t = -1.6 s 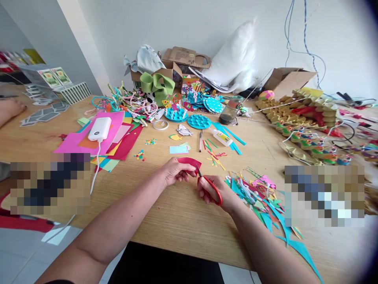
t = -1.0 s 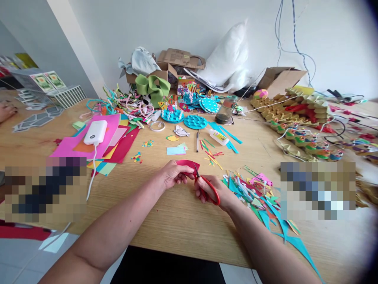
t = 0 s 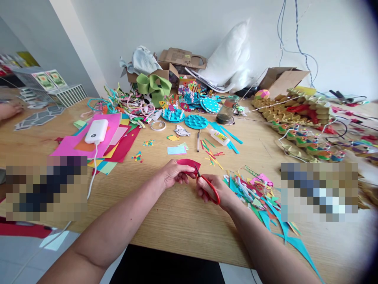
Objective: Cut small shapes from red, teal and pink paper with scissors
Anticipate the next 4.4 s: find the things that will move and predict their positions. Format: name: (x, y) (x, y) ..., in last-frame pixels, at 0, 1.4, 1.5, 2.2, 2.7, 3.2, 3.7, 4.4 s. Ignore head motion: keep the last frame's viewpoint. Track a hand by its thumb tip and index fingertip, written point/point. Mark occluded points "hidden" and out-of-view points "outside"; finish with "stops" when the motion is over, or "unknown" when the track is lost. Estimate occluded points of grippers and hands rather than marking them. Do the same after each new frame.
small red paper piece: (190, 165) (192, 176) stops

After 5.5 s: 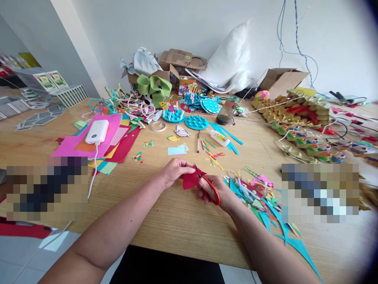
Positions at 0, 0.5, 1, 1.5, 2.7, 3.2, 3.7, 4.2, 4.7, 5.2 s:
small red paper piece: (192, 177) (191, 178) (189, 178) (187, 176) (187, 175) (186, 176) (190, 164) stops

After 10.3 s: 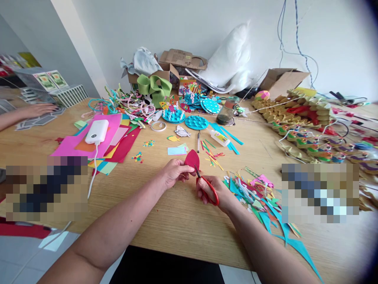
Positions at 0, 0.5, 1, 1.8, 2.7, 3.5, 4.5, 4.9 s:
small red paper piece: (193, 162) (193, 163) (194, 162) (194, 163) (195, 164) (195, 163) (193, 171) (192, 172)
left hand: (196, 170)/(194, 172) (196, 171)/(195, 173) (196, 169)/(194, 170) (196, 170)/(194, 171) (196, 171)/(195, 172) (194, 163)/(190, 163) (197, 170)/(195, 170) (198, 171)/(195, 172)

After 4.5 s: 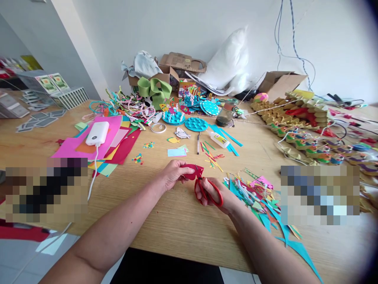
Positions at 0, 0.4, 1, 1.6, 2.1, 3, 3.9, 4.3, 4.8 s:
right hand: (201, 178)/(198, 194) (199, 178)/(198, 193) (199, 180)/(199, 194) (199, 181)/(199, 194) (198, 183)/(200, 196) (198, 180)/(198, 193) (196, 182)/(199, 193) stops

